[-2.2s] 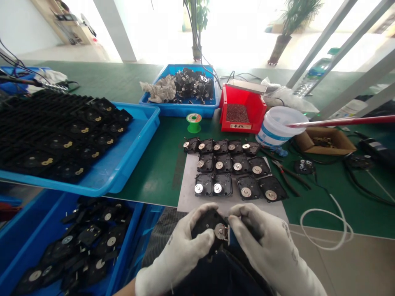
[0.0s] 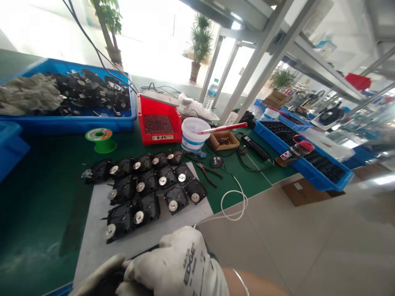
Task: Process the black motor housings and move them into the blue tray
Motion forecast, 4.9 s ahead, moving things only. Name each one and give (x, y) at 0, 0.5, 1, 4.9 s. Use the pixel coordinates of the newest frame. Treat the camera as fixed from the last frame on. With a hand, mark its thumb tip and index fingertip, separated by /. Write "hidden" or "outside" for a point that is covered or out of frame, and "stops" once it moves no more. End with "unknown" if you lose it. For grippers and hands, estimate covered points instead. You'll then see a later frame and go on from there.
black motor housing with silver disc: hidden hidden (107, 291) outside
right hand: (121, 290)/(137, 285) outside/(129, 279) (154, 270)/(144, 266) unknown

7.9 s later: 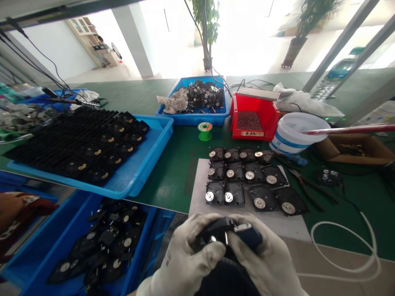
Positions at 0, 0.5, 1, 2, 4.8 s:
black motor housing with silver disc: (215, 233) (214, 221) (199, 231) (208, 238) hidden
blue test connector with white cable: (248, 236) (240, 217) (249, 245) (230, 245) hidden
left hand: (224, 242)/(224, 220) (223, 228)/(217, 205) (198, 229)/(203, 215) (211, 247)/(214, 213) unknown
right hand: (227, 225)/(225, 223) (229, 213)/(229, 222) (247, 239)/(238, 241) (227, 234)/(220, 237) unknown

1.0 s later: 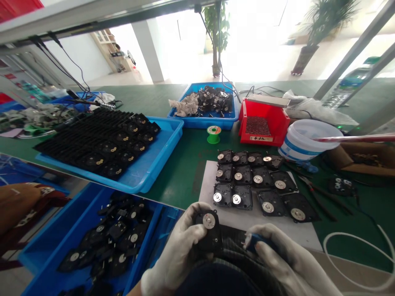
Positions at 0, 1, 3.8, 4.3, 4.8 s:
black motor housing with silver disc: (208, 229) (215, 236) hidden hidden (216, 228)
blue test connector with white cable: (258, 245) (239, 244) hidden hidden (253, 236)
left hand: (208, 226)/(213, 214) (220, 245)/(222, 214) unknown
right hand: (257, 239)/(246, 242) (236, 234)/(228, 237) unknown

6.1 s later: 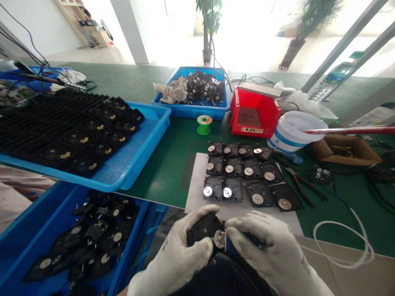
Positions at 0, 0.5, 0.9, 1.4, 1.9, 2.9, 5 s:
black motor housing with silver disc: (207, 234) (206, 235) (203, 233) hidden hidden (202, 232) (203, 226)
blue test connector with white cable: (233, 242) (231, 244) (230, 242) (225, 243) (234, 242) (229, 239) (250, 223)
right hand: (232, 227)/(226, 235) (229, 228)/(227, 240) (228, 228)/(228, 241) (224, 230)/(228, 243) (228, 226)/(236, 246) (226, 227)/(228, 241) (241, 233)/(239, 208)

